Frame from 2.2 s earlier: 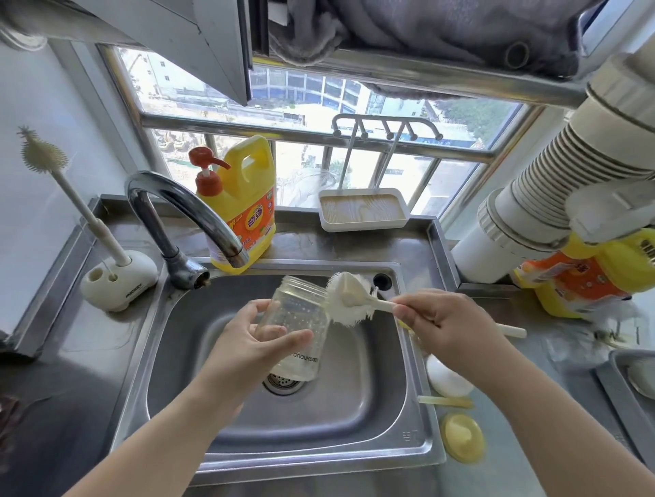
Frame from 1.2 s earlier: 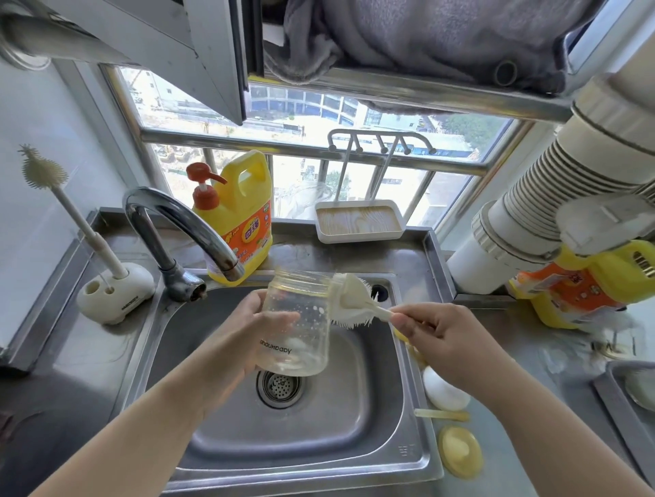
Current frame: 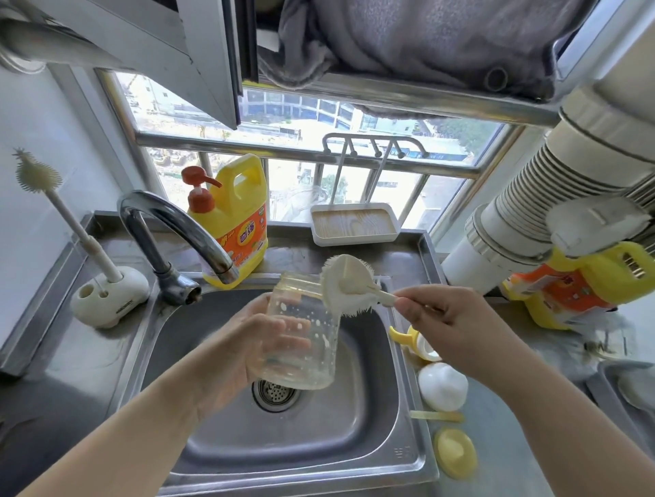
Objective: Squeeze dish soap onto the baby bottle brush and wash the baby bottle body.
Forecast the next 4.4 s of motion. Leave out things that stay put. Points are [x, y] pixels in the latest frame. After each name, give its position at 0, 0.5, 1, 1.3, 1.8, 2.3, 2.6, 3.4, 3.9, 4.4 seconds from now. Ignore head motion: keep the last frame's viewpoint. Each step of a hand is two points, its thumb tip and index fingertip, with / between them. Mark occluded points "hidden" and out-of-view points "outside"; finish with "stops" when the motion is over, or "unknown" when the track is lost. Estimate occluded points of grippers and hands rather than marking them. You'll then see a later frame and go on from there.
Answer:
clear baby bottle body: [300, 332] [297, 331] [299, 333] [288, 324] [281, 323] [274, 328] [280, 326] [288, 323] [281, 327] [299, 331]
white bottle brush with round head: [360, 289] [366, 299] [328, 289] [338, 297] [348, 304] [330, 328] [334, 308] [347, 301] [329, 324] [334, 312]
left hand: [295, 341]/[311, 313] [306, 350]/[305, 306] [301, 340]/[316, 309] [278, 325]/[304, 295] [285, 331]/[296, 295] [273, 330]/[293, 295] [270, 317]/[296, 297] [289, 321]/[299, 295] [285, 326]/[297, 295] [310, 321]/[322, 300]
right hand: [395, 304]/[385, 314] [397, 308]/[385, 315] [367, 302]/[357, 295] [370, 310]/[358, 316] [380, 313]/[368, 315] [362, 334]/[352, 342] [367, 320]/[357, 330] [379, 317]/[374, 329] [364, 333]/[354, 344] [367, 330]/[354, 337]

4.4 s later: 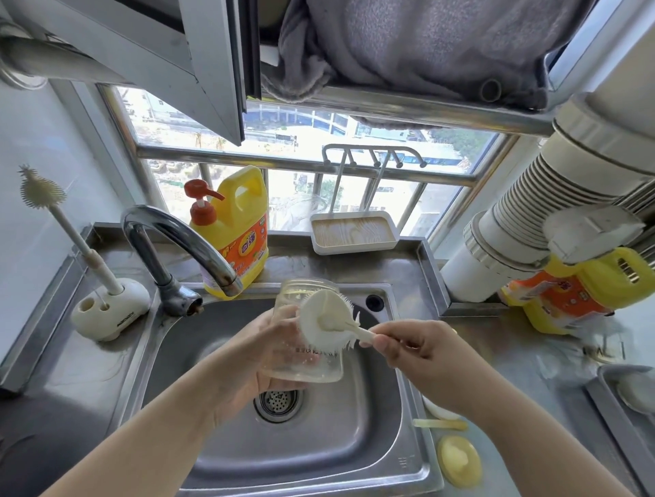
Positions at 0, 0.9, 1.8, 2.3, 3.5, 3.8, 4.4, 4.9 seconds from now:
clear baby bottle body: [304, 343] [285, 335] [290, 325] [276, 327] [293, 332] [288, 326] [287, 339] [303, 346]
white bottle brush with round head: [338, 324] [349, 333] [339, 297] [344, 347] [358, 348] [347, 355] [343, 355] [349, 329]
left hand: [315, 334]/[325, 311] [284, 341]/[309, 311] [293, 328]/[312, 305] [275, 335]/[303, 306] [292, 344]/[320, 308] [282, 336]/[312, 308] [303, 345]/[300, 281] [304, 349]/[284, 318]
right hand: [371, 341]/[358, 349] [379, 339]/[371, 349] [373, 314]/[361, 320] [377, 352]/[371, 366] [390, 352]/[379, 355] [376, 360]/[372, 367] [378, 359]/[370, 371] [386, 347]/[370, 346]

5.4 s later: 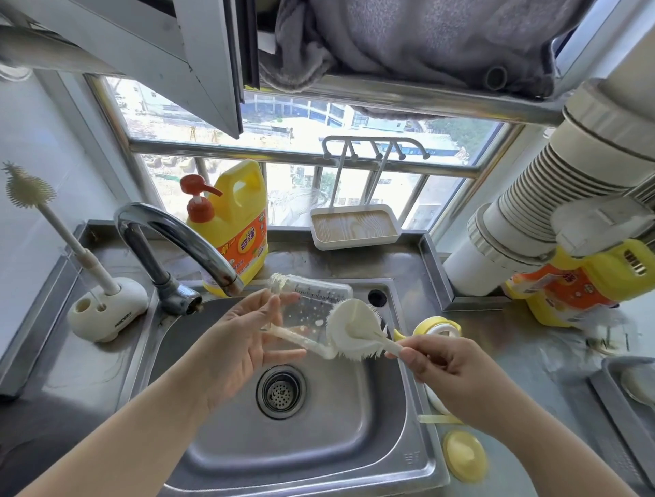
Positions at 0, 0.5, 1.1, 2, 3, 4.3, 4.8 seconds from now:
clear baby bottle body: [307, 314] [304, 312] [316, 334] [266, 357] [273, 350] [284, 348] [304, 341]
white bottle brush with round head: [365, 332] [369, 338] [387, 328] [325, 317] [320, 325] [343, 367] [374, 319]
left hand: [285, 302]/[280, 324] [289, 293]/[275, 318] [306, 337]/[287, 343] [242, 363]/[237, 373] [255, 351]/[252, 365] [273, 358]/[266, 337] [302, 331]/[283, 349]
right hand: [401, 347]/[383, 353] [401, 357]/[385, 365] [418, 345]/[397, 346] [342, 316]/[334, 322] [337, 324]/[329, 329] [358, 354]/[352, 361] [399, 332]/[396, 346]

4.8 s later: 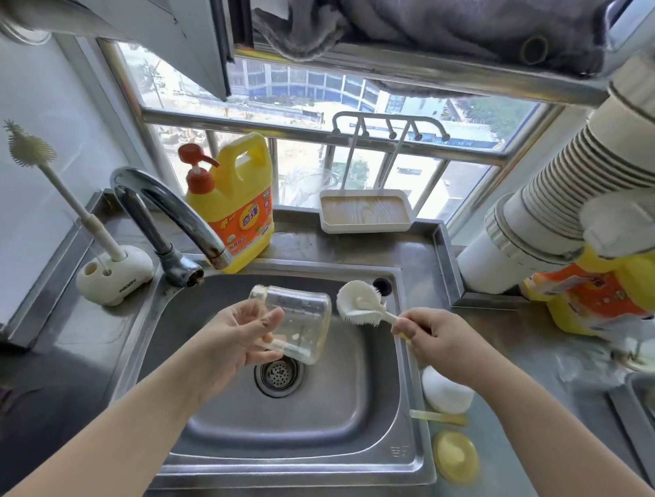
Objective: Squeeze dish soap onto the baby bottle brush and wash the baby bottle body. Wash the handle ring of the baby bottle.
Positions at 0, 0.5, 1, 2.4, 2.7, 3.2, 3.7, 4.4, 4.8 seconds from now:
clear baby bottle body: [294, 322] [393, 269] [427, 283] stops
white bottle brush with round head: [369, 306] [470, 295] [504, 319] [481, 342] [359, 325] [272, 315] [281, 306] [279, 327] [304, 309]
yellow and white handle ring: [447, 329] [447, 329] [447, 329] [425, 332] [328, 324] [234, 337] [234, 333] [241, 344] [259, 332]
left hand: [285, 311]/[267, 327] [403, 284]/[403, 287] [437, 293]/[439, 286] [437, 354]/[419, 342] [344, 345]/[340, 334] [244, 354]/[255, 341] [244, 349]/[247, 342] [243, 343]/[248, 349] [257, 330]/[260, 345]
right hand: [394, 322]/[390, 337] [498, 317]/[487, 325] [529, 341]/[519, 352] [511, 366]/[498, 376] [388, 339]/[383, 355] [293, 332]/[299, 354] [301, 322]/[310, 343] [307, 342]/[313, 359] [330, 320]/[321, 324]

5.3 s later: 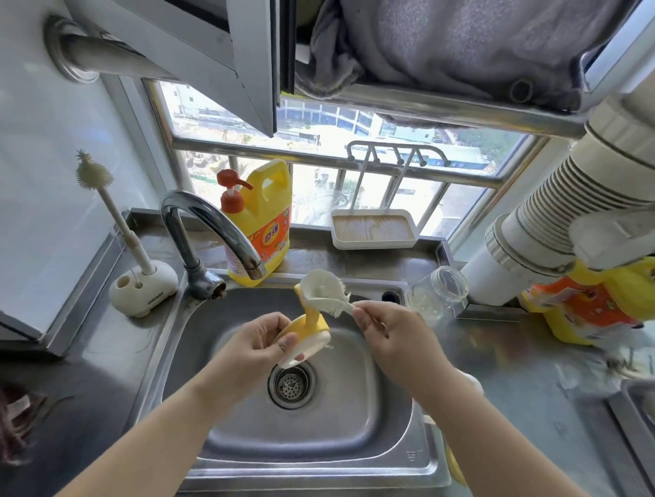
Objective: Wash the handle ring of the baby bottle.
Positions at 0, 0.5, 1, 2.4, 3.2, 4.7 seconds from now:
white bottle brush with round head: [331, 298] [348, 317] [345, 316] [341, 314] [333, 315] [333, 311]
yellow and white handle ring: [304, 336] [305, 326] [314, 326] [311, 344] [303, 347] [293, 336]
left hand: [303, 336]/[298, 346] [295, 324]/[302, 328] [304, 327]/[307, 331] [314, 376]/[316, 344] [298, 386]/[307, 359] [287, 320]/[295, 322]
right hand: [355, 305]/[348, 309] [368, 328]/[366, 343] [366, 330]/[356, 344] [364, 325]/[355, 331] [353, 327]/[349, 335] [354, 321]/[344, 326]

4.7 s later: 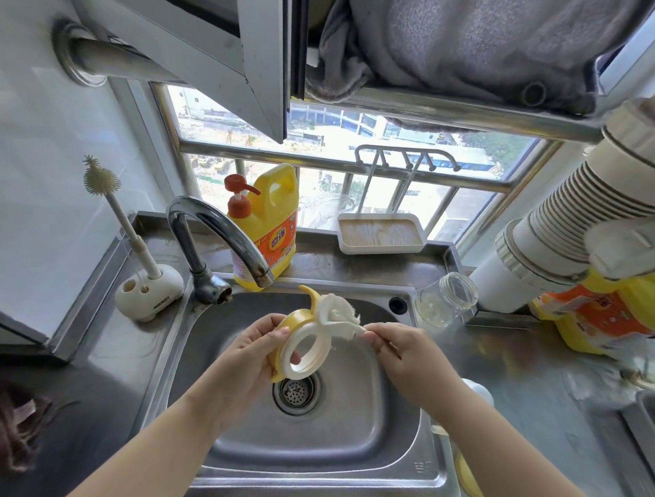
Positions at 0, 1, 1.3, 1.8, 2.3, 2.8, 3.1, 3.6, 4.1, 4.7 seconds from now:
white bottle brush with round head: [342, 320] [331, 303] [339, 320] [338, 316] [340, 315] [322, 322] [327, 332] [336, 333] [341, 329] [338, 320]
yellow and white handle ring: [301, 345] [309, 339] [305, 334] [309, 334] [306, 335] [291, 337] [293, 337] [304, 338] [309, 342] [319, 368]
left hand: [295, 329]/[302, 331] [301, 350]/[307, 349] [299, 349]/[306, 345] [318, 340]/[319, 329] [310, 339]/[316, 326] [292, 311]/[304, 308] [306, 315]/[312, 316] [289, 312]/[302, 315] [296, 320]/[309, 321] [296, 347]/[313, 350]
right hand: [364, 331]/[353, 335] [356, 319]/[351, 330] [362, 336]/[365, 354] [363, 332]/[365, 351] [363, 333]/[367, 355] [348, 341]/[345, 354] [355, 347]/[347, 354] [365, 349]/[352, 351] [370, 344]/[357, 345] [326, 376]/[334, 370]

